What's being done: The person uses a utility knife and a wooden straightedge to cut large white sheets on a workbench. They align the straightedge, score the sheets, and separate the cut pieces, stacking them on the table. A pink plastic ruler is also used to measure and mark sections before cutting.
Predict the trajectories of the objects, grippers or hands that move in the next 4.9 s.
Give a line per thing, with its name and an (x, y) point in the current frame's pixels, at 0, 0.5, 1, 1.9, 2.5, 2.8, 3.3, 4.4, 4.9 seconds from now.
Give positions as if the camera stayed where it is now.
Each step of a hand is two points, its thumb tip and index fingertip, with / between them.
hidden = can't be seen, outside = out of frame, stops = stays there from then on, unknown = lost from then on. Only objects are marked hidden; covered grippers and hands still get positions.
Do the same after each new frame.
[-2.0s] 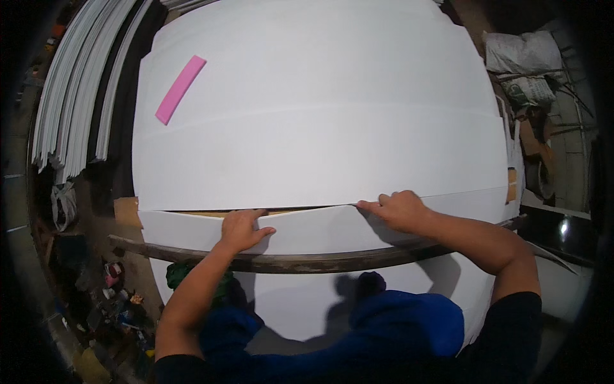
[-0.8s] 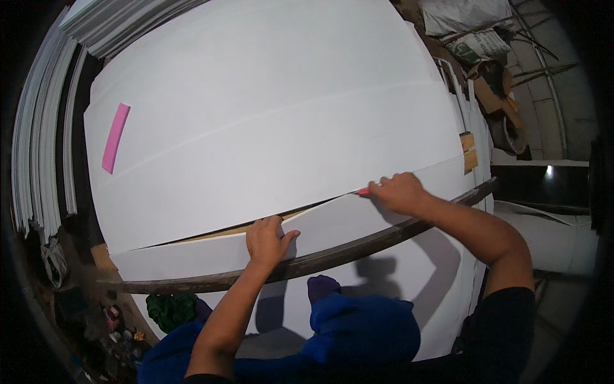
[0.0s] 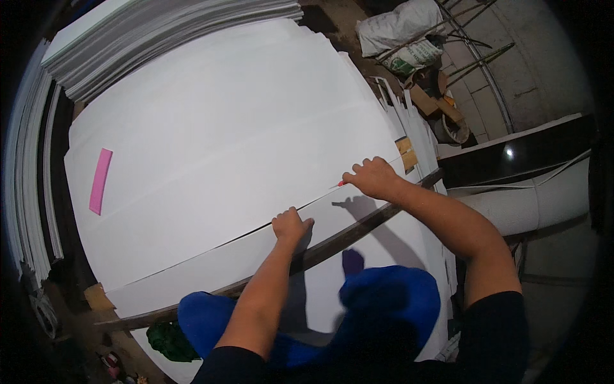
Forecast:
red utility knife: (343, 182) (341, 191) (345, 189) (360, 181) (388, 169) (386, 169) (402, 158) stops
large white foam sheet: (317, 288) (326, 277) (325, 279) (327, 281) (372, 247) stops
left hand: (313, 220)/(295, 217) (322, 216)/(311, 214) (321, 215)/(309, 208) (321, 216)/(307, 212) (353, 198)/(336, 195) (354, 199)/(337, 196) (355, 197)/(338, 194) (365, 192)/(351, 192) (366, 191)/(351, 192)
right hand: (357, 182)/(352, 177) (350, 194)/(343, 188) (348, 194)/(346, 191) (357, 186)/(357, 184) (390, 174)/(383, 169) (385, 174)/(382, 171) (403, 164)/(405, 161) (407, 169)/(401, 163) (407, 163)/(408, 161)

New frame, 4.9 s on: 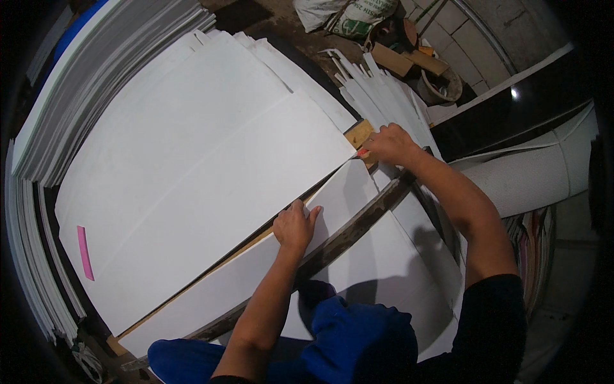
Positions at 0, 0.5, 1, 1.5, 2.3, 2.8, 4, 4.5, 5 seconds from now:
red utility knife: (362, 152) (417, 117) (248, 238) (217, 311) (217, 311) (217, 311) (217, 311) (217, 311) hidden
long white foam strip: (230, 197) (230, 197) (230, 197) (201, 210) (191, 186) (208, 211) (127, 274) (92, 176) (80, 117)
large white foam sheet: (345, 269) (346, 265) (269, 329) (269, 329) (269, 329) (269, 329) (269, 329) (269, 329) hidden
left hand: (320, 209)/(300, 214) (317, 211)/(299, 202) (210, 284)/(204, 267) (179, 289)/(166, 278) (131, 284)/(124, 273) (136, 291)/(137, 276) unknown
right hand: (374, 153)/(376, 149) (430, 118)/(425, 113) (273, 223)/(267, 214) (224, 273)/(219, 262) (202, 185)/(196, 179) (223, 199)/(208, 194) unknown

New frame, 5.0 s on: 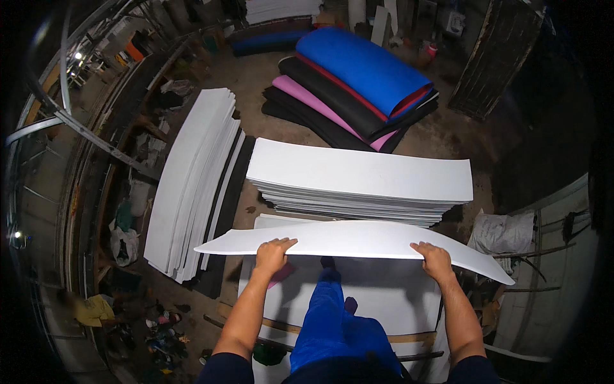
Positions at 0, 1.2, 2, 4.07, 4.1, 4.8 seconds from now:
long white foam strip: (353, 238) (349, 163) (343, 161) (277, 240) (277, 240) hidden
left hand: (284, 253)/(295, 241) (308, 200)/(316, 184) (315, 202)/(320, 185) (353, 325)/(353, 329) (352, 326)/(352, 330) (318, 324)/(311, 336)
right hand: (425, 258)/(413, 244) (396, 202)/(385, 188) (388, 210)/(386, 190) (351, 328)/(347, 343) (351, 330)/(347, 344) (295, 341)/(280, 350)

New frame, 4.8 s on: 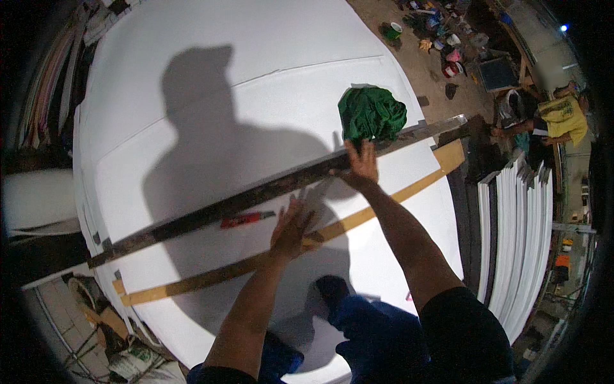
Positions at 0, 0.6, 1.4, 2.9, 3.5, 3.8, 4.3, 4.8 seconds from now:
large white foam sheet: (240, 134) (240, 134) (240, 134) (237, 102) (224, 131) (220, 143) (218, 144) (215, 153)
long dark straightedge: (278, 187) (278, 187) (286, 182) (244, 180) (244, 180) (244, 180) (229, 179) (211, 154)
crumpled green cloth: (371, 114) (355, 86) (337, 76) stops
left hand: (317, 244)/(313, 209) (317, 244)/(326, 219) (315, 232)/(320, 207) (233, 241)/(231, 225) (235, 260)/(235, 244) (243, 270)/(243, 254) (249, 276)/(249, 258) (249, 274)/(249, 258)
right hand: (331, 173)/(348, 138) (352, 93)/(355, 76) (300, 185)/(295, 162) (314, 209)/(302, 195) (327, 225)/(310, 212) (326, 238)/(316, 224) (267, 162)/(259, 142) (271, 155)/(264, 134)

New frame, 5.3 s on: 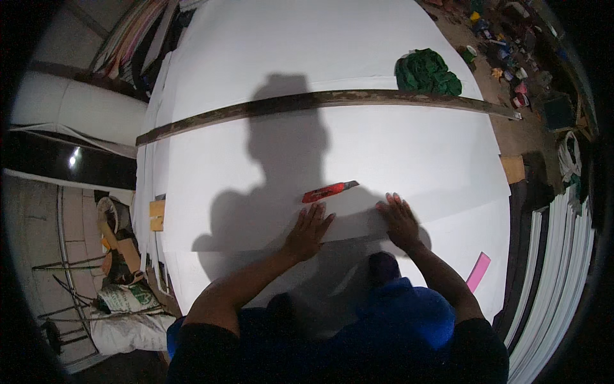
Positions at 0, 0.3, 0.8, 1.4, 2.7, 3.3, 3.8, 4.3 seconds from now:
crumpled green cloth: (426, 74) (426, 74) (426, 74) (423, 85) (206, 158) (361, 116) (413, 56) (416, 62)
left hand: (324, 238)/(332, 213) (326, 250)/(332, 225) (301, 202)/(290, 182) (306, 206)/(298, 187) (253, 230)/(251, 205) (244, 233)/(240, 209) (316, 189)/(307, 164) (321, 192)/(310, 166)
right hand: (387, 223)/(379, 203) (392, 232)/(382, 214) (393, 159)/(409, 127) (416, 96)/(423, 86) (220, 171)/(205, 168) (379, 131)/(380, 112) (419, 71)/(426, 54) (398, 77)/(405, 68)

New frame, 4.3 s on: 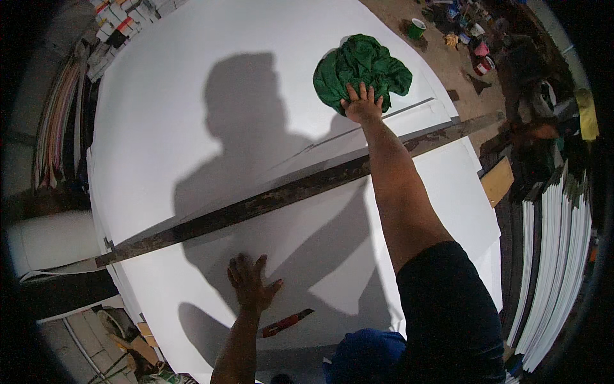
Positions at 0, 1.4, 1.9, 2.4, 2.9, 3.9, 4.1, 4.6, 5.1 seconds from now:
large white foam sheet: (259, 178) (282, 174) (260, 174) (278, 181) (275, 183) (257, 129) stops
pink rectangular ruler: (466, 301) (466, 301) (466, 301) (466, 301) (466, 301) (466, 301) (456, 303) (463, 298) (362, 319)
left hand: (283, 282)/(261, 257) (264, 323)/(248, 297) (258, 335)/(248, 318) (259, 349)/(253, 330) (257, 352)/(252, 333) (401, 327)/(410, 308) (409, 313)/(410, 297) (407, 288)/(402, 273) (323, 304)/(322, 295)
right hand: (341, 100)/(348, 83) (331, 305)/(337, 275) (359, 297)/(342, 290) (358, 313)/(344, 305) (357, 317)/(345, 311) (439, 306)/(455, 303) (444, 304)/(458, 300) (445, 307)/(461, 304) (377, 318)/(403, 310)

